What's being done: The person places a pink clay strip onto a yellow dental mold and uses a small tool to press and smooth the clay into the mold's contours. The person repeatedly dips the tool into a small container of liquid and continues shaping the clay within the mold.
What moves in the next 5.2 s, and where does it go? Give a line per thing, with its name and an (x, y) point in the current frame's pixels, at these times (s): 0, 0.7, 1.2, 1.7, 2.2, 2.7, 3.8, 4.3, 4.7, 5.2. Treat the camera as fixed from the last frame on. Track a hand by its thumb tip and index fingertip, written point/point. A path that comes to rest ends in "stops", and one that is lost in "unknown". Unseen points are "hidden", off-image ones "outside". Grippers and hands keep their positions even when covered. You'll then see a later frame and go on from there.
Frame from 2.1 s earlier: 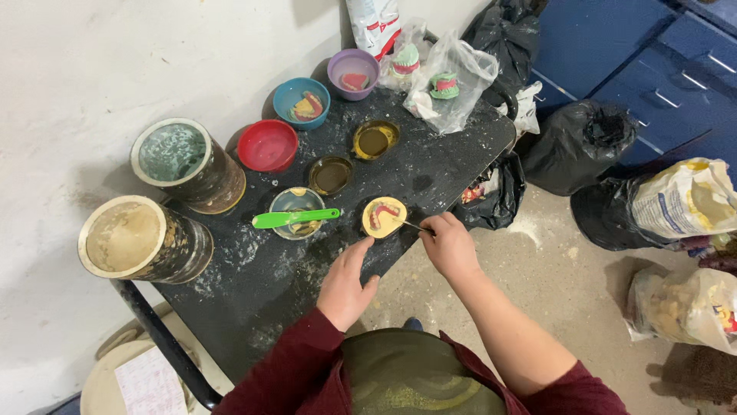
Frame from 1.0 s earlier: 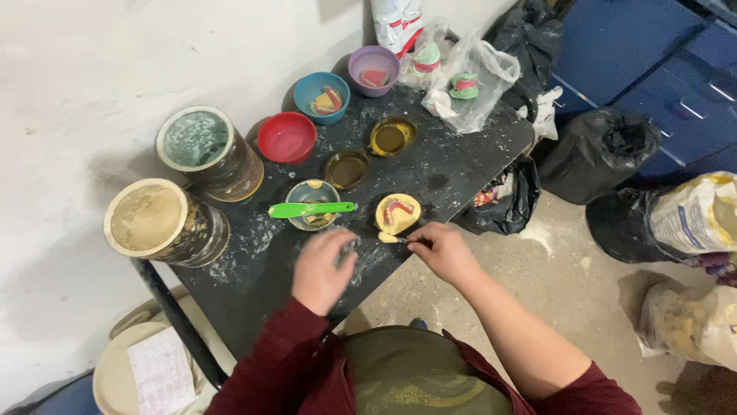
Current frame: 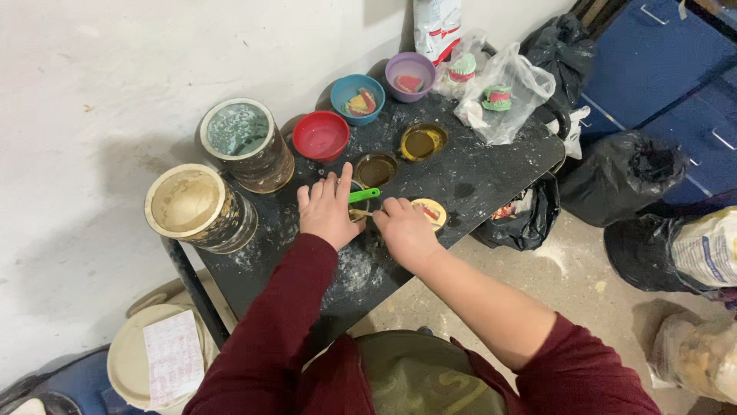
small metal spatula tool: (371, 214) (419, 196) (435, 243) (443, 236) (452, 235) (466, 238) (474, 210) (461, 198) (452, 199) (454, 197)
left hand: (364, 229)/(347, 171) (370, 236)/(345, 171) (400, 266)/(395, 243) (401, 272)/(396, 255) (415, 268)/(414, 250) (434, 258)/(410, 195) (439, 268)/(408, 200) (422, 258)/(419, 218) stops
right hand: (385, 231)/(382, 224) (428, 206)/(426, 210) (441, 257)/(438, 247) (451, 247)/(448, 240) (457, 246)/(457, 238) (465, 228)/(458, 234) (473, 203)/(466, 207) (441, 212)/(447, 210) (432, 214)/(443, 216) (431, 214)/(443, 215)

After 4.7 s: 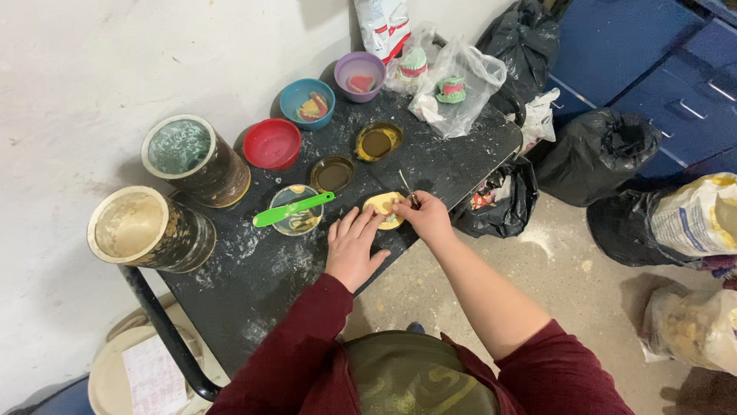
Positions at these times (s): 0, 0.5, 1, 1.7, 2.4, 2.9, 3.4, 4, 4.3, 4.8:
small metal spatula tool: (411, 196) (413, 194) (415, 193) (427, 206) (426, 213) (428, 208) (429, 221) (382, 205) (358, 212) (319, 222)
left hand: (386, 258)/(381, 221) (386, 256)/(381, 222) (390, 255)/(383, 220) (387, 257)/(379, 217) (385, 284)/(384, 250) (385, 284)/(385, 256) (385, 247)/(375, 199) (346, 251)/(341, 223) (309, 247)/(294, 188) (307, 240)/(285, 184)
right hand: (392, 213)/(404, 214) (391, 213)/(404, 213) (396, 214)/(409, 214) (433, 219)/(434, 211) (432, 221)/(431, 215) (433, 218)/(431, 212) (435, 234)/(431, 225) (392, 216)/(387, 207) (340, 211)/(340, 213) (337, 231)/(340, 229)

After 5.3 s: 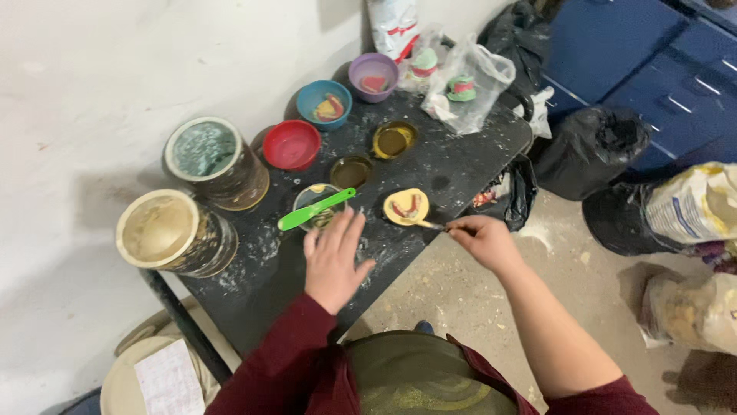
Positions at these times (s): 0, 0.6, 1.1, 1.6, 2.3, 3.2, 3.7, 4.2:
small metal spatula tool: (442, 227) (432, 221) (444, 223) (436, 222) (442, 218) (380, 220) (342, 221) (441, 228)
left hand: (372, 267)/(361, 219) (403, 290)/(404, 266) (405, 288)/(404, 269) (407, 289)/(407, 271) (408, 289)/(406, 273) (336, 248)/(321, 193) (335, 239)/(312, 187) (373, 275)/(359, 226)
right hand: (451, 242)/(450, 235) (435, 228)/(434, 224) (450, 232)/(448, 226) (441, 230)/(440, 225) (447, 226)/(444, 221) (356, 210)/(359, 212) (353, 223)/(358, 222) (455, 243)/(450, 237)

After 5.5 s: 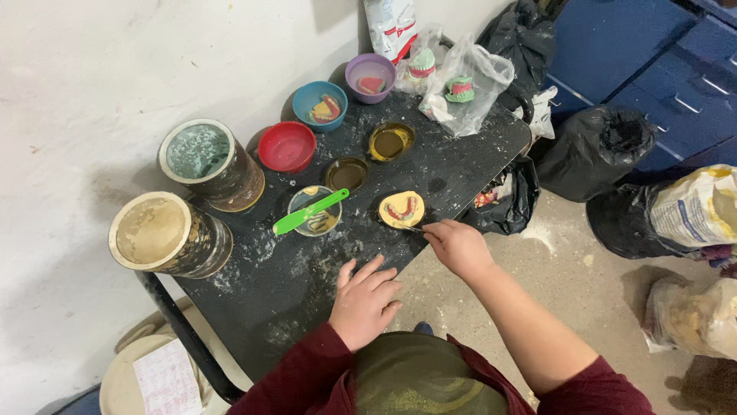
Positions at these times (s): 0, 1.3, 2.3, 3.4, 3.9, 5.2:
small metal spatula tool: (420, 231) (437, 226) (443, 211) (437, 234) (441, 216) (359, 215)
green plastic spatula: (311, 211) (311, 211) (311, 211) (311, 211) (311, 211) (324, 202)
left hand: (398, 306)/(401, 293) (400, 308)/(402, 294) (398, 306)/(401, 293) (400, 240)/(391, 187) (405, 242)/(387, 194) (347, 240)/(311, 182)
right hand: (428, 241)/(426, 232) (445, 235)/(442, 229) (451, 220)/(449, 216) (443, 246)/(442, 240) (441, 210)/(432, 213) (374, 227)/(363, 219)

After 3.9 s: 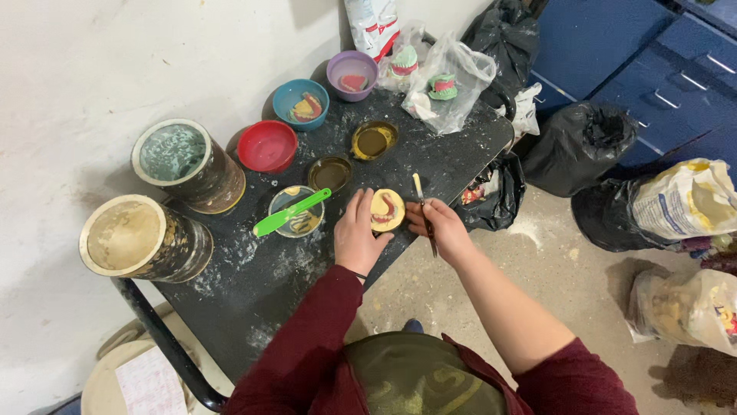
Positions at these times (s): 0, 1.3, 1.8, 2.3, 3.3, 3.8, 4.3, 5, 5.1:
small metal spatula tool: (425, 214) (342, 215) (325, 208) (407, 225) (414, 227) (423, 218) (421, 212) stops
green plastic spatula: (293, 211) (305, 202) (308, 200) (311, 198) (291, 211) stops
left hand: (389, 242)/(370, 193) (330, 241)/(291, 183) (325, 230)/(288, 178) (339, 237)/(300, 181) (387, 298)/(384, 283) (387, 292)/(384, 278) (387, 274)/(384, 257) (394, 248)/(363, 199) (398, 256)/(365, 203)
right hand: (425, 209)/(416, 212) (358, 227)/(346, 220) (350, 214)/(346, 218) (413, 245)/(411, 232) (423, 236)/(419, 229) (431, 228)/(428, 221) (431, 226)/(426, 216) (419, 212)/(417, 213) (414, 205)/(415, 207)

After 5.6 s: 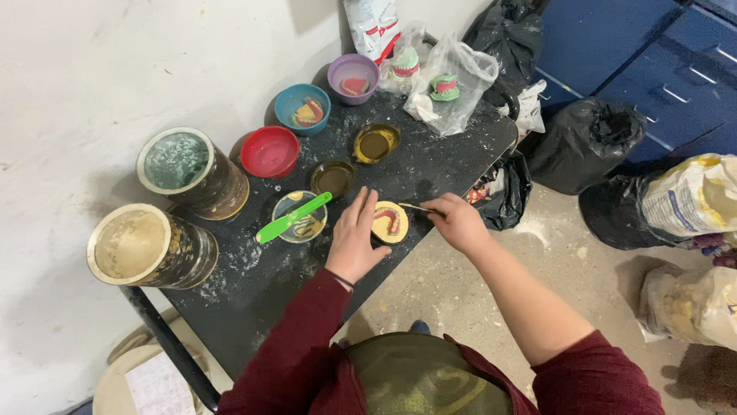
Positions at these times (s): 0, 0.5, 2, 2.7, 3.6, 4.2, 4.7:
small metal spatula tool: (423, 209) (426, 226) (419, 237) (422, 229) (419, 226) stops
left hand: (387, 256)/(374, 196) (386, 254)/(386, 193) (374, 261)/(353, 205) (374, 265)/(367, 222) (380, 287)/(375, 248) stops
right hand: (429, 220)/(423, 211) (431, 240)/(425, 231) (431, 251)/(422, 244) (435, 235)/(428, 233) (429, 230)/(423, 227) (430, 223)/(424, 222) (433, 225)/(428, 223)

